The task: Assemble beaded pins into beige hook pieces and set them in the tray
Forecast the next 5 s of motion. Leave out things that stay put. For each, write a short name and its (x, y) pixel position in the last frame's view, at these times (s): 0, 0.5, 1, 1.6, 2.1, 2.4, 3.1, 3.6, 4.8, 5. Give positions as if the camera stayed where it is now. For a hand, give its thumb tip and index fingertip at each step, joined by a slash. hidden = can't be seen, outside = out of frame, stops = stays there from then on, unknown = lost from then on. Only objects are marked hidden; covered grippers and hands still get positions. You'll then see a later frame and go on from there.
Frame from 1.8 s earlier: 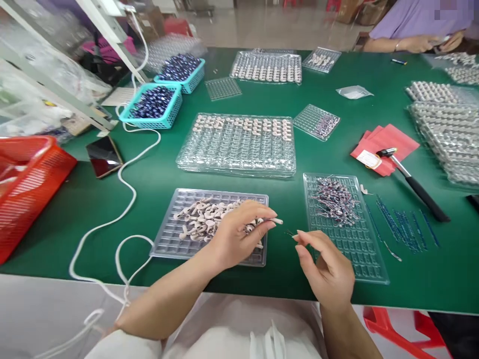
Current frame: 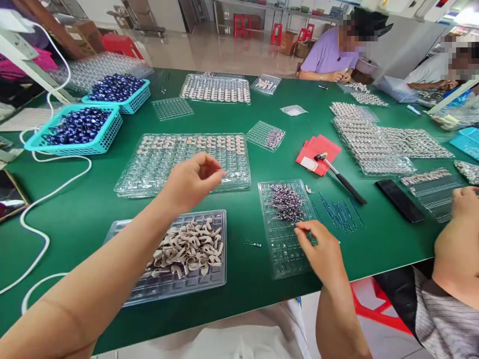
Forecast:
beige hook piece: hidden (245, 252) (231, 246) (225, 249) (224, 249) (222, 247) (222, 246) (223, 248) (227, 240) (230, 238)
beaded wire pin: hidden hidden (261, 252) (244, 247) (243, 247) (242, 247) (241, 248) (241, 252) (251, 246) (250, 244)
left hand: (225, 173)/(219, 172) (245, 251)/(250, 258) (232, 242)/(239, 246) (238, 251)/(240, 256) (235, 249)/(239, 252) (238, 245)/(237, 255) (237, 246)/(234, 256) (238, 249)/(234, 258) (231, 239)/(240, 246) (231, 239)/(245, 240)
right hand: (299, 230)/(296, 226) (296, 218)/(294, 217) (271, 248)/(271, 248) (252, 253)/(250, 250) (249, 252)/(245, 249) (249, 253)/(241, 251) (247, 253)/(241, 251) (249, 253)/(246, 257) (261, 248)/(259, 250) (263, 246)/(261, 246)

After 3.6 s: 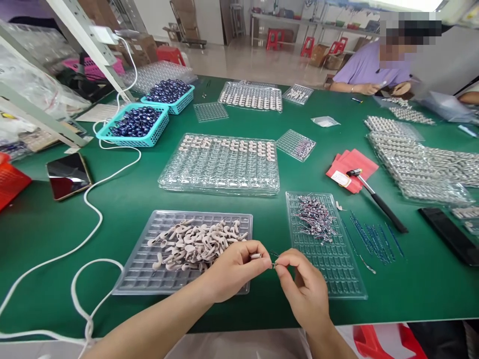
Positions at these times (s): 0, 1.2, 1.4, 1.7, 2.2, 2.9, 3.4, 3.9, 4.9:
beige hook piece: (256, 256) (261, 249) (263, 247) (267, 254) (263, 255) (265, 256) (269, 257) (274, 256) (275, 259)
beaded wire pin: (273, 264) (282, 259) (282, 257) (283, 257) (278, 258) (276, 258) (273, 257) hidden hidden
left hand: (273, 260)/(265, 269) (266, 249)/(271, 257) (266, 248)/(277, 252) (273, 262)/(278, 253) (275, 265)/(271, 254) (271, 260)/(271, 252) (268, 257)/(271, 253) (272, 259)/(276, 255) (270, 263)/(279, 257)
right hand: (281, 267)/(278, 270) (293, 264)/(291, 265) (295, 261)/(294, 262) (295, 264)/(296, 261) (290, 266)/(289, 265) (284, 263)/(280, 263) (278, 263)/(272, 259) (285, 262)/(281, 261) (284, 266)/(280, 260)

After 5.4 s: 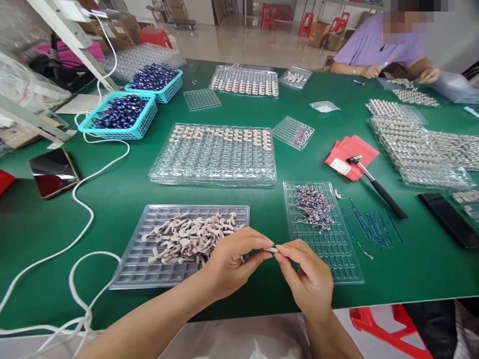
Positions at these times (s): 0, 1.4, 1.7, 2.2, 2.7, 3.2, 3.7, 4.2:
beige hook piece: (272, 249) (272, 253) (273, 254) (273, 252) (200, 211) hidden hidden hidden
left hand: (267, 254)/(274, 249) (267, 255)/(275, 252) (269, 258)/(277, 252) (269, 257)/(277, 252) (199, 216)/(200, 209) (183, 196)/(187, 183) (243, 139)/(235, 140) (240, 138)/(236, 140)
right hand: (281, 258)/(277, 251) (281, 260)/(279, 255) (283, 260)/(279, 256) (284, 261)/(279, 255) (284, 260)/(281, 249) (306, 273)/(302, 263) (307, 252)/(300, 249) (301, 253)/(296, 247)

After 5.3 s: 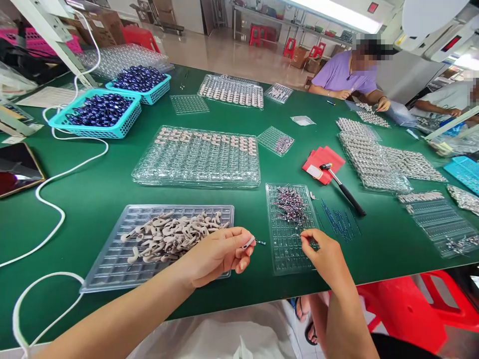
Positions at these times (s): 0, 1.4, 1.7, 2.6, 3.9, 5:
beige hook piece: (248, 243) (233, 239) (235, 241) (235, 237) (242, 243) (246, 242)
beaded wire pin: (299, 235) (254, 243) (254, 249) (260, 248) (254, 241) (254, 241)
left hand: (253, 233)/(249, 249) (252, 242)/(249, 250) (252, 244)/(246, 255) (248, 241)/(248, 247) (254, 250)/(247, 242) (251, 246)/(249, 237)
right hand: (305, 238)/(302, 238) (260, 249)/(255, 247) (260, 250)/(256, 250) (269, 246)/(267, 247) (263, 246)/(261, 244) (260, 246)/(257, 246)

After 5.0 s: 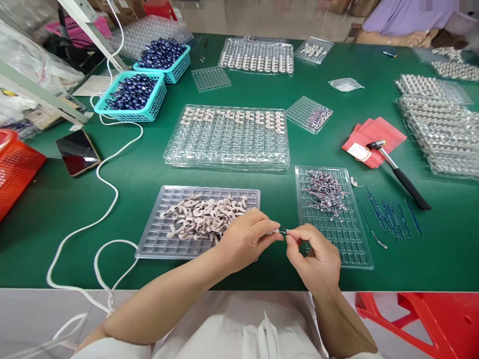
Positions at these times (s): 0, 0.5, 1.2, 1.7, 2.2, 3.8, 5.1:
beige hook piece: (275, 231) (278, 233) (284, 230) (285, 231) (285, 232) (283, 232) hidden
left hand: (280, 236)/(278, 227) (275, 233)/(279, 229) (280, 235)/(284, 228) (279, 235)/(286, 230) (277, 235)/(287, 230) (278, 235)/(287, 231) (276, 124)/(268, 124)

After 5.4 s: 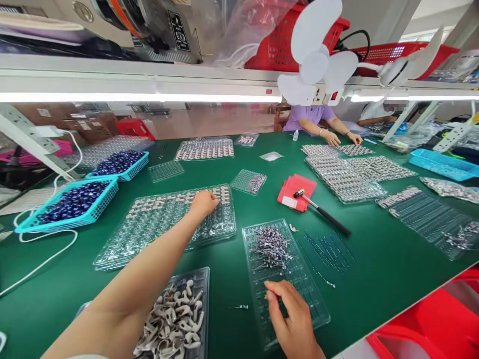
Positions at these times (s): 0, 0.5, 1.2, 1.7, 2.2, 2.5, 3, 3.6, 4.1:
beige hook piece: hidden (216, 226) (196, 302) (204, 318) (197, 319) (197, 320) (198, 323) (207, 310) (215, 314)
beaded wire pin: hidden hidden (224, 314) (222, 314) (220, 325) (220, 329) (223, 330) (227, 311) (228, 308)
left hand: (220, 199)/(214, 202) (217, 224)/(217, 222) (202, 311)/(203, 309) (213, 317)/(221, 320) (215, 323)/(215, 338) (214, 327)/(212, 336) (214, 330)/(211, 341) (210, 313)/(224, 309) (222, 319)/(225, 306)
right hand: (274, 295)/(265, 289) (293, 271)/(291, 270) (240, 318)/(233, 319) (231, 323)/(219, 317) (232, 329)/(219, 326) (232, 330)/(220, 329) (235, 328)/(227, 327) (243, 313)/(237, 312) (240, 316)/(234, 313)

